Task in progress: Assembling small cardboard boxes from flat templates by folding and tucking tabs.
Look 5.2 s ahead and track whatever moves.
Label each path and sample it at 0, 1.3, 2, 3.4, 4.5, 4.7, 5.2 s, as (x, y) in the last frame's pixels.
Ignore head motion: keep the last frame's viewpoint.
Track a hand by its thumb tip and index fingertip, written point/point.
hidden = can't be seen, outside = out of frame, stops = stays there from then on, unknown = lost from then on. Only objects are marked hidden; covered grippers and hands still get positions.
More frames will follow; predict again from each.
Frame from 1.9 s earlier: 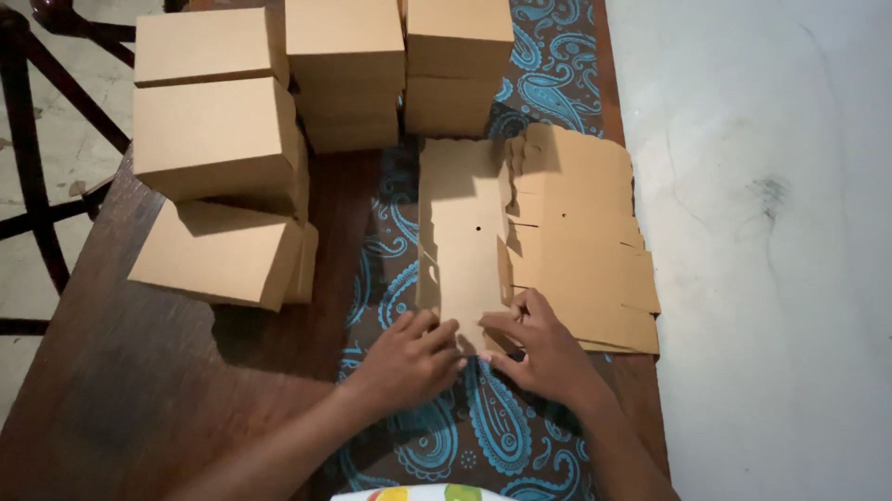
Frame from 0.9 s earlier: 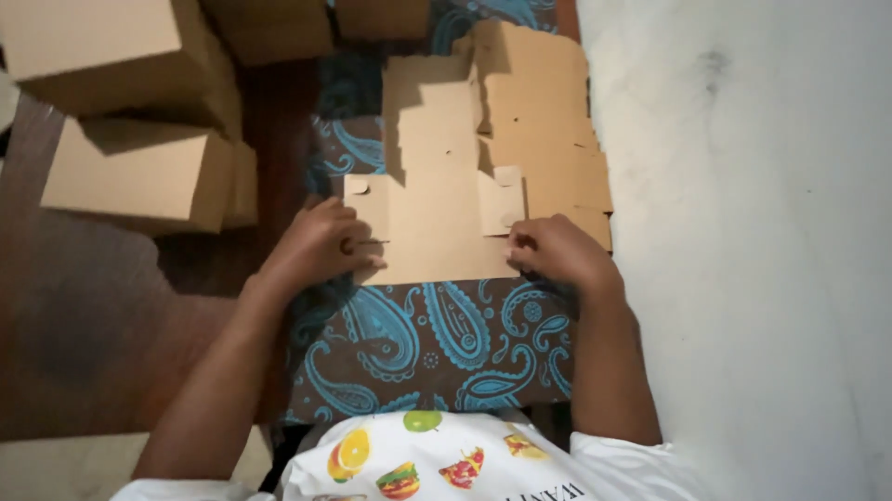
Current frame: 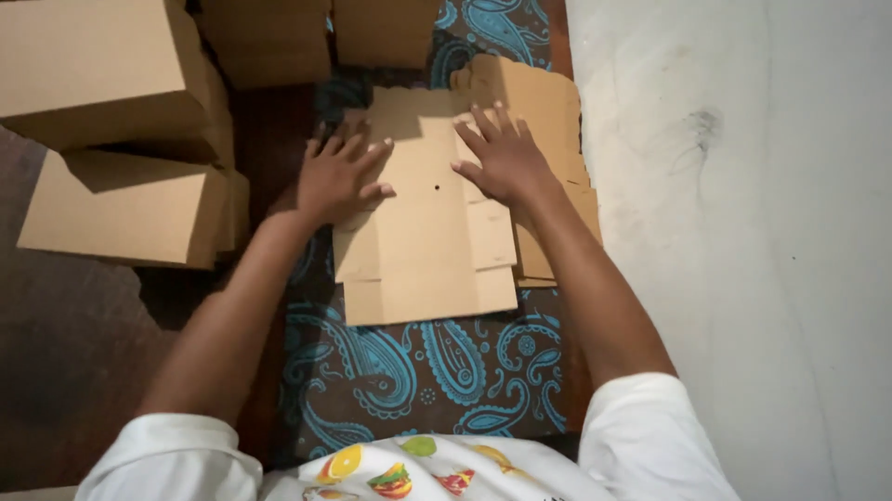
brown cardboard box template: (424, 206) (414, 226) stops
left hand: (391, 185)/(386, 144) (482, 227)/(476, 170) (446, 169)/(452, 131) (460, 189)/(463, 135) (459, 177)/(464, 133) stops
right hand: (453, 165)/(460, 128) (476, 133)/(475, 84) (466, 136)/(452, 128) (460, 134)/(454, 115) (469, 134)/(473, 117) stops

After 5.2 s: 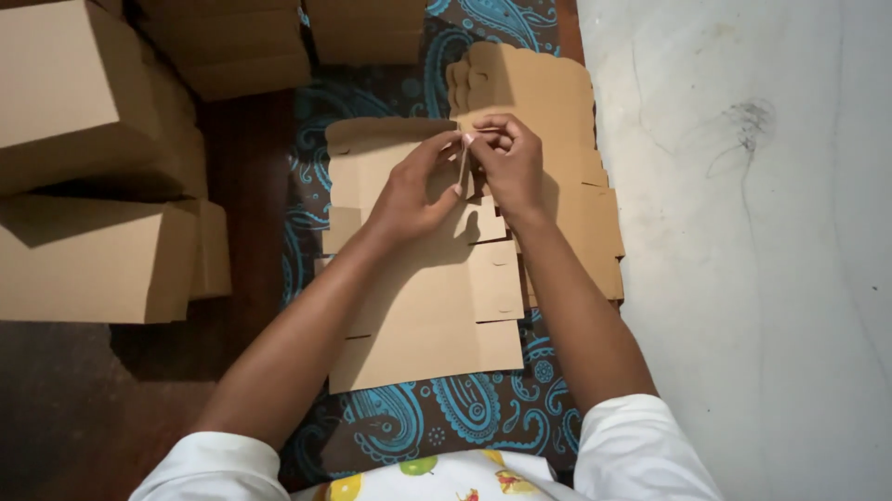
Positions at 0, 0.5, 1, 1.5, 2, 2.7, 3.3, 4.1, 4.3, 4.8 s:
left hand: (458, 190)/(460, 134) (420, 158)/(423, 134) (348, 135)/(344, 132) (370, 134)/(367, 121) (347, 140)/(339, 119) (355, 127)/(348, 110) (352, 125)/(341, 114) (362, 136)/(356, 134) (358, 132)/(352, 132) (349, 135)/(343, 132)
right hand: (468, 136)/(476, 122) (467, 144)/(468, 119) (438, 158)/(434, 118) (386, 210)/(372, 137) (381, 196)/(370, 139) (378, 196)/(372, 129) (370, 202)/(360, 143) (373, 218)/(362, 154) (376, 221)/(365, 160) (385, 217)/(366, 173)

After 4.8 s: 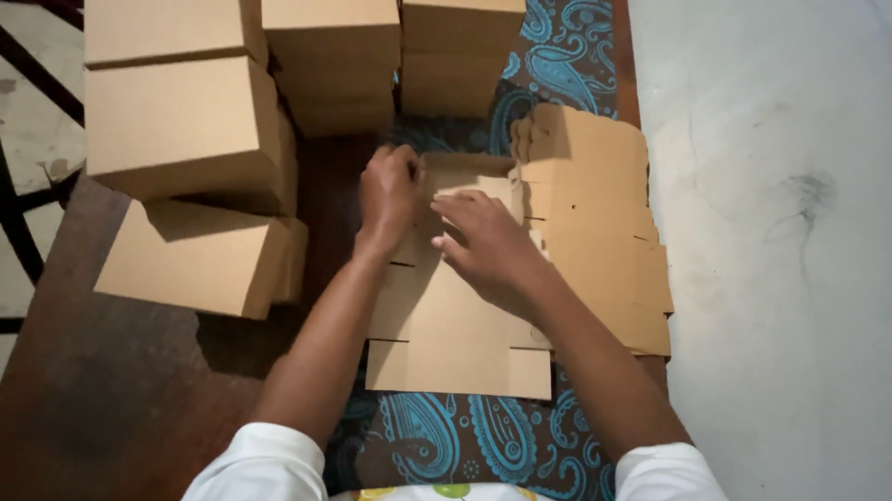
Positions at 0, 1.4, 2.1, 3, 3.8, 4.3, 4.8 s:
brown cardboard box template: (459, 273) (453, 261) (456, 258) (453, 255) (451, 264) (454, 254) (454, 256)
left hand: (420, 175)/(415, 172) (529, 326)/(520, 260) (528, 318)/(520, 251) (496, 285)/(491, 257) (484, 257)/(486, 222) (503, 287)/(521, 254) (506, 275)/(517, 253)
right hand: (447, 249)/(435, 208) (531, 265)/(535, 240) (538, 263)/(541, 233) (514, 267)/(516, 244) (501, 293)/(510, 291) (505, 300)/(522, 299) (537, 273)/(537, 235)

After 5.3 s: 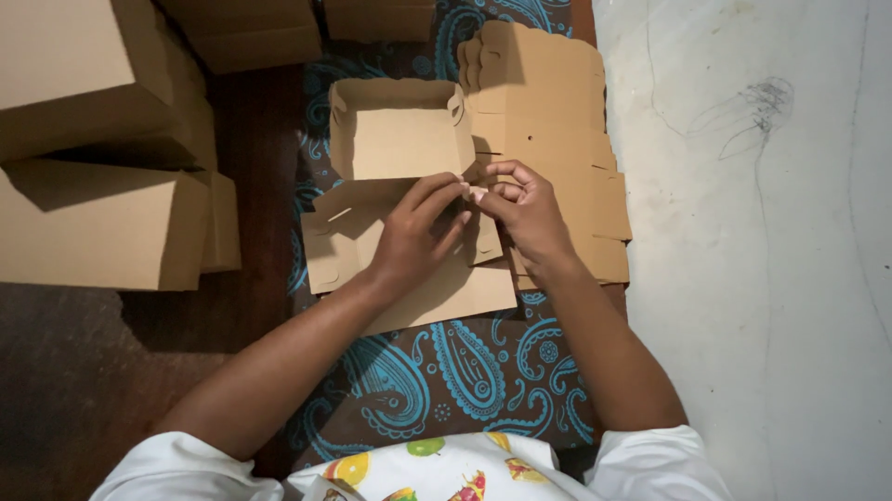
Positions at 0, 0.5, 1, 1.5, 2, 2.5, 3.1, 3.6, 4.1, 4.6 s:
brown cardboard box template: (404, 199) (405, 200) (406, 198) (406, 198) (406, 198) (429, 186) (426, 182) stops
left hand: (465, 214)/(468, 188) (468, 216)/(470, 190) (460, 215)/(464, 190) (465, 215)/(470, 190) (465, 216)/(467, 186) (432, 191)/(441, 179) (366, 204)/(357, 194) (335, 192)/(311, 153) (334, 181)/(319, 154) (333, 182)/(321, 167)
right hand: (475, 196)/(480, 172) (469, 200)/(478, 174) (480, 193)/(479, 185) (474, 198)/(478, 188) (460, 205)/(473, 202) (492, 196)/(499, 198) (376, 241)/(359, 183) (369, 242)/(361, 188) (376, 242)/(350, 200) (385, 249)/(352, 204)

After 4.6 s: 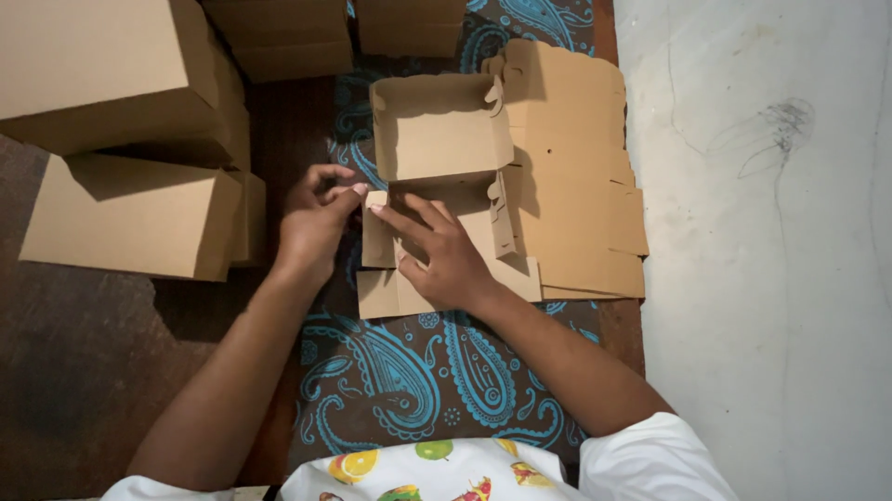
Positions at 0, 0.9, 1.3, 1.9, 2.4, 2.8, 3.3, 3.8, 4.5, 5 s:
left hand: (360, 188)/(349, 174) (375, 196)/(361, 182) (374, 195)/(362, 180) (375, 198)/(361, 182) (378, 207)/(358, 190) (380, 196)/(361, 184) (381, 201)/(364, 191) (382, 200)/(364, 189) (381, 200)/(377, 188) (383, 197)/(380, 193)
right hand: (406, 254)/(377, 210) (401, 245)/(384, 214) (400, 246)/(384, 211) (401, 259)/(381, 221) (402, 258)/(385, 221) (401, 257)/(387, 216) (399, 258)/(385, 225) (394, 258)/(390, 205) (402, 252)/(415, 192) (393, 261)/(396, 202)

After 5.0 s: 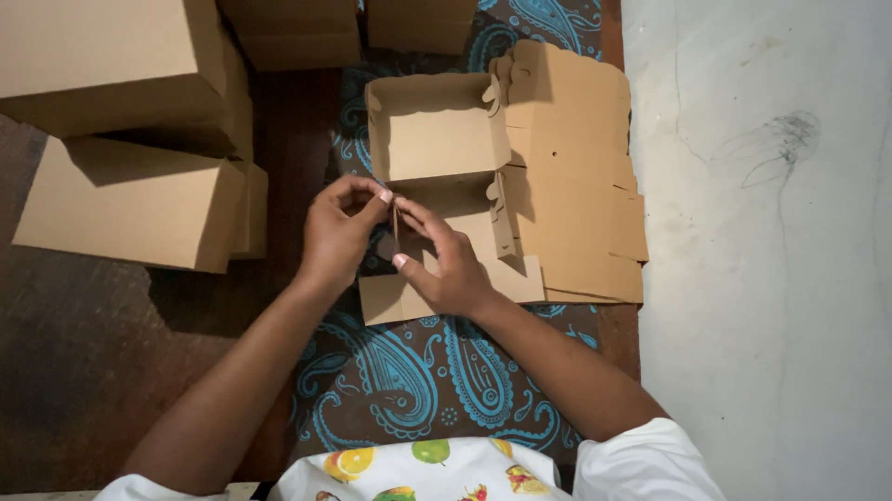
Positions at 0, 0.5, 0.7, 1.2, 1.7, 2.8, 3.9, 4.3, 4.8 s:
brown cardboard box template: (443, 193) (450, 195) (448, 195) (439, 178) (428, 164) (449, 161) stops
left hand: (388, 192)/(385, 188) (388, 196)/(387, 193) (388, 195)/(387, 194) (378, 207)/(375, 176) (522, 297)/(496, 271) (513, 208)/(497, 223) (498, 217)/(498, 208) (497, 232)/(494, 209) (501, 227)/(495, 214)
right hand: (397, 257)/(402, 198) (389, 256)/(395, 218) (387, 256)/(392, 222) (422, 241)/(418, 208) (497, 210)/(495, 201) (519, 221)/(509, 189) (507, 213)/(519, 182) (515, 208)/(524, 188) (509, 205)/(523, 201)

